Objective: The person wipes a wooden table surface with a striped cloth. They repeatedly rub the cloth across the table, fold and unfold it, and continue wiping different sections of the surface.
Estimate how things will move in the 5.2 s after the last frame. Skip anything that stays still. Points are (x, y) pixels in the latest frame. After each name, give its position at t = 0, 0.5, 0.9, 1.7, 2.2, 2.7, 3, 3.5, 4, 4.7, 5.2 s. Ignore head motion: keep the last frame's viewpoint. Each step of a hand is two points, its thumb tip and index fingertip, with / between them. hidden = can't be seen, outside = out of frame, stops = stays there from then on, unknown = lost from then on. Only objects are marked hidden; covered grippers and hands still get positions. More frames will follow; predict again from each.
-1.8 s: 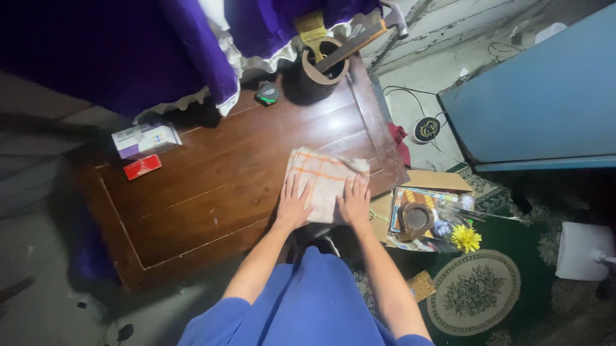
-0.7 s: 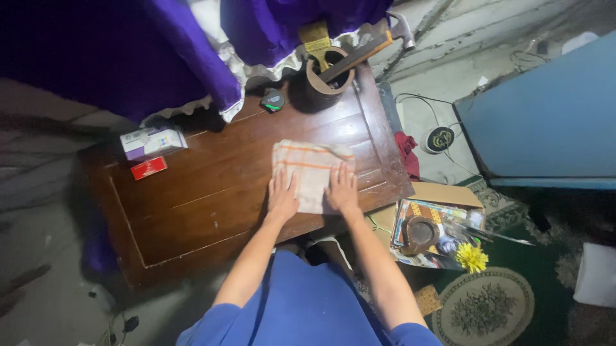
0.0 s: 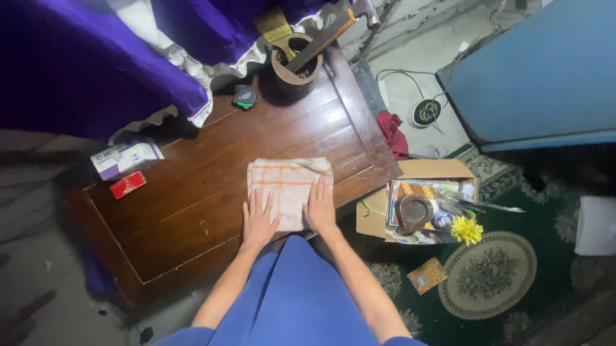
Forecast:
white cloth with orange stripes: (290, 191) (348, 173) (269, 202) (150, 273) (182, 235) (131, 277) (171, 253) (157, 265) (136, 233) (133, 278) (76, 232)
small red box: (128, 185) (128, 185) (128, 185) (128, 185) (128, 185) (128, 185) (128, 185) (128, 185) (128, 185) (128, 185) (118, 197)
left hand: (280, 216)/(270, 193) (326, 198)/(328, 170) (254, 232)/(246, 206) (160, 302)/(134, 291) (178, 271)/(159, 250) (134, 305)/(107, 293) (166, 288)/(148, 271) (158, 297)/(135, 283) (135, 262)/(109, 249) (139, 307)/(111, 300) (85, 260)/(50, 252)
right hand: (303, 206)/(317, 181) (354, 191)/(378, 174) (282, 216)/(296, 191) (183, 265)/(162, 256) (203, 253)/(195, 229) (161, 281)/(150, 261) (198, 260)/(191, 238) (179, 270)/(175, 247) (160, 229)/(154, 204) (160, 273)/(148, 252) (105, 231)/(93, 210)

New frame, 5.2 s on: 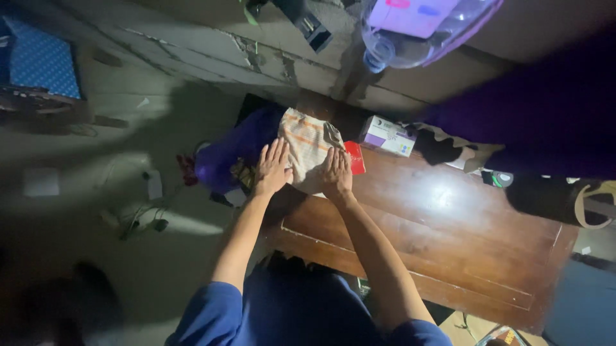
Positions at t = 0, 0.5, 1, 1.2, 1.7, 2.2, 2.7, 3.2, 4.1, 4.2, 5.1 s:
white cloth with orange stripes: (310, 149) (312, 149) (296, 194) (305, 169) (309, 196) (313, 135) (308, 165) (330, 225) (321, 231) (339, 234) (491, 313)
small red box: (355, 158) (361, 157) (355, 165) (358, 166) (384, 178) stops
left hand: (291, 171)/(285, 143) (293, 169)/(286, 143) (279, 222)/(268, 197) (286, 194)/(276, 168) (293, 227)/(290, 202) (288, 156)/(293, 135) (289, 191)/(286, 167) (301, 246)/(314, 223) (298, 246)/(307, 221) (313, 250)/(324, 227) (452, 309)/(470, 301)
right hand: (321, 168)/(335, 148) (320, 167)/(338, 147) (307, 208)/(324, 186) (320, 182)/(331, 158) (325, 218)/(342, 194) (326, 161)/(339, 137) (315, 191)/(333, 169) (337, 260)/(356, 238) (335, 265)/(353, 244) (348, 268)/(368, 250) (492, 345)/(518, 341)

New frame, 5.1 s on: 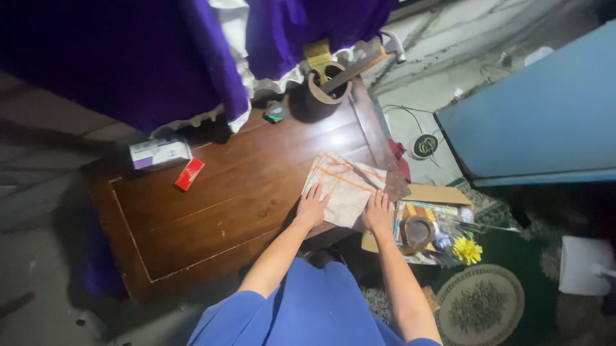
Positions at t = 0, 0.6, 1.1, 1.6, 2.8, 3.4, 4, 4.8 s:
white cloth with orange stripes: (345, 188) (278, 205) (298, 190) (224, 236) (213, 246) (270, 165) (253, 194) (268, 177)
left hand: (319, 211)/(328, 193) (269, 237)/(264, 213) (285, 224)/(286, 198) (212, 265)/(208, 247) (189, 248)/(184, 248) (223, 160)/(221, 151) (202, 226)/(202, 223) (236, 159)/(227, 139)
right hand: (362, 208)/(375, 189) (299, 227)/(305, 205) (315, 216)/(326, 194) (254, 238)/(259, 213) (246, 247)/(245, 244) (325, 178)/(325, 177) (265, 262)/(265, 261) (312, 160)/(321, 149)

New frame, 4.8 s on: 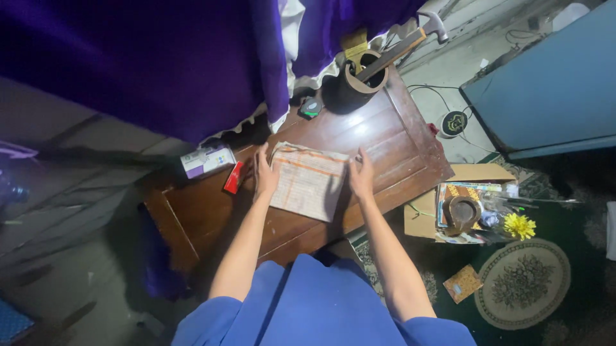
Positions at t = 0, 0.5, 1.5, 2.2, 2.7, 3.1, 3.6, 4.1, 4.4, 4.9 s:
white cloth with orange stripes: (308, 180) (285, 201) (278, 221) (221, 250) (273, 232) (261, 218) (231, 241) (261, 224) (226, 241) (224, 246)
left hand: (276, 164)/(267, 145) (269, 233)/(260, 212) (264, 240)/(259, 218) (214, 288)/(199, 253) (265, 268)/(256, 231) (253, 257)/(241, 221) (230, 284)/(206, 252) (253, 261)/(238, 225) (228, 281)/(202, 252) (221, 283)/(199, 255)
right hand: (350, 160)/(358, 149) (303, 232)/(303, 208) (290, 248)/(292, 225) (242, 264)/(232, 245) (283, 246)/(283, 222) (271, 229)/(269, 205) (248, 255)/(243, 231) (273, 248)/(272, 216) (241, 261)/(234, 233) (243, 261)/(233, 239)

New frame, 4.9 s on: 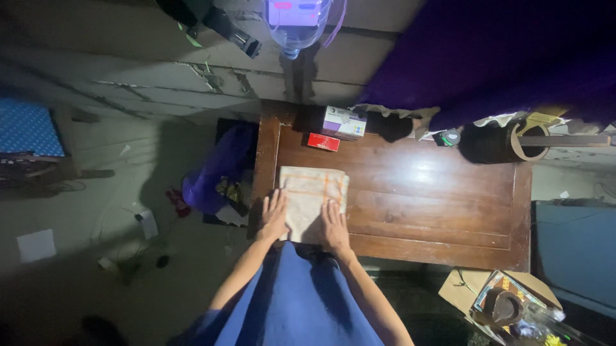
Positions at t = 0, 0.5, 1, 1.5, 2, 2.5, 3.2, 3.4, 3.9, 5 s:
white cloth with orange stripes: (312, 203) (300, 206) (362, 220) (449, 243) (510, 250) (471, 237) (476, 236) (465, 226) (453, 201) (306, 199)
left hand: (287, 231)/(286, 196) (281, 230)/(274, 198) (325, 231)/(342, 205) (411, 254)/(435, 223) (478, 260)/(497, 229) (445, 238)/(449, 216) (455, 240)/(462, 220) (444, 236)/(448, 214) (436, 213)/(437, 189) (294, 223)/(285, 195)
right hand: (321, 226)/(325, 202) (302, 241)/(313, 218) (360, 240)/(380, 222) (446, 260)/(468, 250) (501, 264)/(523, 260) (462, 253)/(488, 247) (465, 256)/(493, 251) (456, 249)/(483, 240) (443, 226)/(471, 208) (319, 229)/(329, 200)

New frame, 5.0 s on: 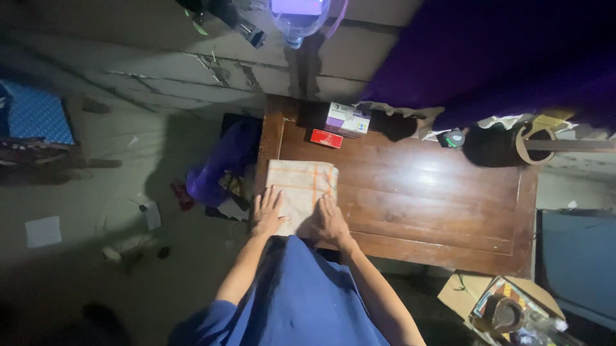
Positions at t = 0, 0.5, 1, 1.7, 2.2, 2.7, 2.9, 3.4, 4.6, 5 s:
white cloth with orange stripes: (300, 196) (306, 205) (307, 187) (353, 214) (332, 210) (407, 234) (424, 238) (397, 276) outside outside
left hand: (288, 219)/(280, 191) (287, 227)/(285, 200) (289, 208)/(286, 179) (320, 226)/(334, 200) (301, 228)/(315, 200) (371, 240)/(390, 216) (393, 241)/(411, 220) (400, 259)/(399, 254) outside outside
right hand: (312, 226)/(323, 198) (306, 236)/(317, 213) (310, 215)/(320, 194) (354, 238)/(371, 220) (336, 239)/(352, 219) (399, 254)/(424, 245) (414, 259)/(434, 255) (413, 298)/(403, 289) outside outside

